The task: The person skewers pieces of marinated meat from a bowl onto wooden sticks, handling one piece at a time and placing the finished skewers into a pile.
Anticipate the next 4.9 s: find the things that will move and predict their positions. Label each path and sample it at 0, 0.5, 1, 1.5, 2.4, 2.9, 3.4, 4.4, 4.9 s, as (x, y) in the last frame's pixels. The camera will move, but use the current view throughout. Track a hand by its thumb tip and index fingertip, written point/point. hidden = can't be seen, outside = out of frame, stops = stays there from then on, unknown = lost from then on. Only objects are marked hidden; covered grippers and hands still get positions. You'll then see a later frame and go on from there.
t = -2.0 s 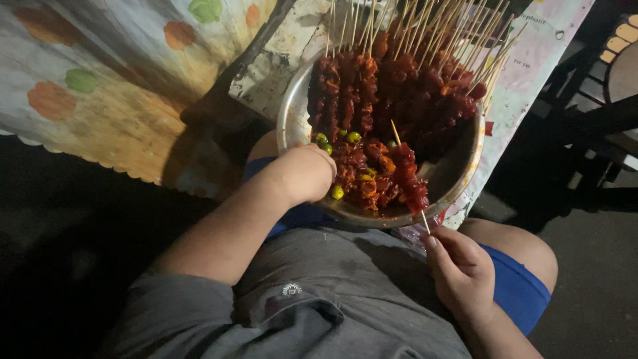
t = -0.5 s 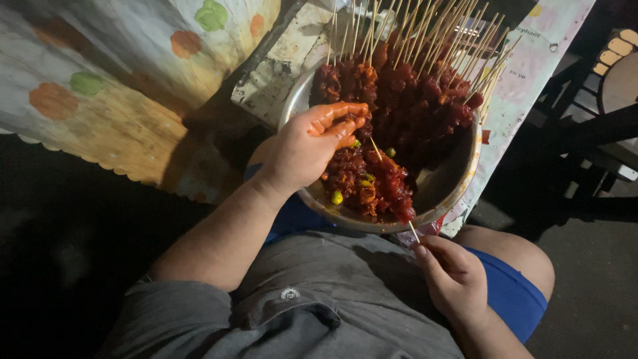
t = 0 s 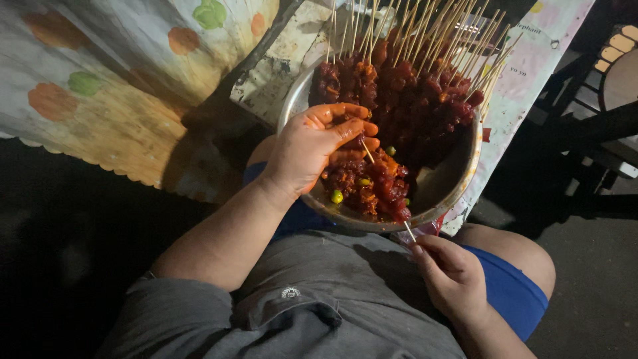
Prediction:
wooden skewer with red marinated meat: (391, 189) (397, 191) (397, 195) (396, 198) (406, 186) (411, 181) stops
dark red marinated meat piece: (354, 138) (367, 145) (371, 155) (382, 172) (394, 155) (401, 151) stops
left hand: (356, 122)/(366, 112) (364, 133)/(374, 121) (361, 127)/(376, 124) (370, 149)/(376, 146) (406, 186)/(414, 175) (314, 167)/(317, 166) (317, 183)/(316, 179) (322, 160)/(333, 155) (326, 166)/(325, 165)
right hand: (416, 251)/(414, 242) (419, 250)/(416, 241) (418, 252)/(416, 243) (417, 254)/(417, 245) (424, 250)/(423, 241) (431, 249)/(428, 240) stops

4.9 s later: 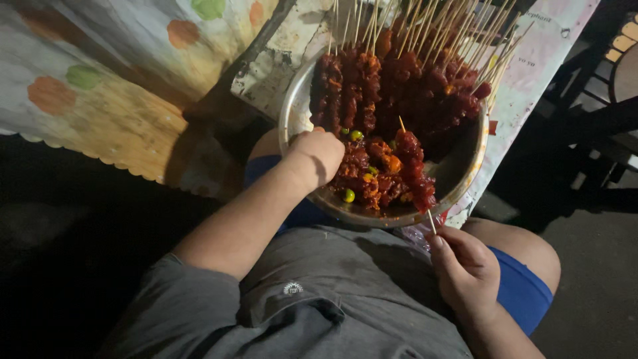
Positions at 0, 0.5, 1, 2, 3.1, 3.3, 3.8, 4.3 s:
wooden skewer with red marinated meat: (416, 174) (415, 172) (415, 174) (399, 182) (400, 186) (406, 181) (407, 169) (404, 168)
dark red marinated meat piece: (407, 143) (407, 142) (405, 144) (386, 160) (390, 166) (398, 155) (401, 143) (399, 143)
rounded red marinated meat piece: hidden (331, 144) (346, 140) (371, 131) (377, 147) (389, 133) (398, 120) (395, 119)
left hand: (328, 159)/(327, 158) (336, 130)/(352, 127) (351, 124)/(357, 121) (363, 124)/(377, 116) (379, 146)/(383, 138) (395, 165)/(403, 151) (420, 185)/(427, 182) (417, 188)/(426, 187)
right hand: (437, 242)/(434, 234) (438, 242)/(433, 232) (436, 242)/(432, 233) (426, 245)/(423, 236) (427, 249)/(425, 239) (428, 244)/(423, 236) (422, 240)/(422, 234) (418, 240)/(419, 232)

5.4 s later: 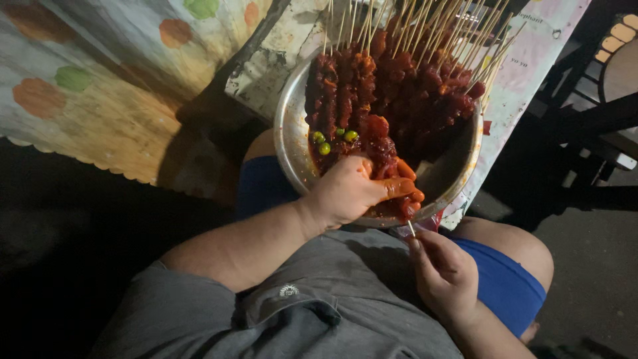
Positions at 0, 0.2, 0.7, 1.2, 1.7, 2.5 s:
wooden skewer with red marinated meat: (394, 176) (398, 173) (399, 174) (393, 176) (404, 169) (324, 89)
dark red marinated meat piece: (384, 150) hidden hidden hidden (396, 141) hidden
rounded red marinated meat piece: (377, 128) (381, 124) (382, 126) (372, 131) (390, 121) hidden
left hand: (408, 181)/(415, 179) (393, 159)/(402, 149) (392, 157)/(398, 141) (386, 146)/(394, 140) (361, 133)/(362, 100) (322, 105)/(310, 92)
right hand: (413, 246)/(414, 234) (418, 243)/(418, 234) (418, 243)/(420, 234) (416, 244)/(416, 236) (428, 241)/(421, 237) (471, 245)/(420, 234)

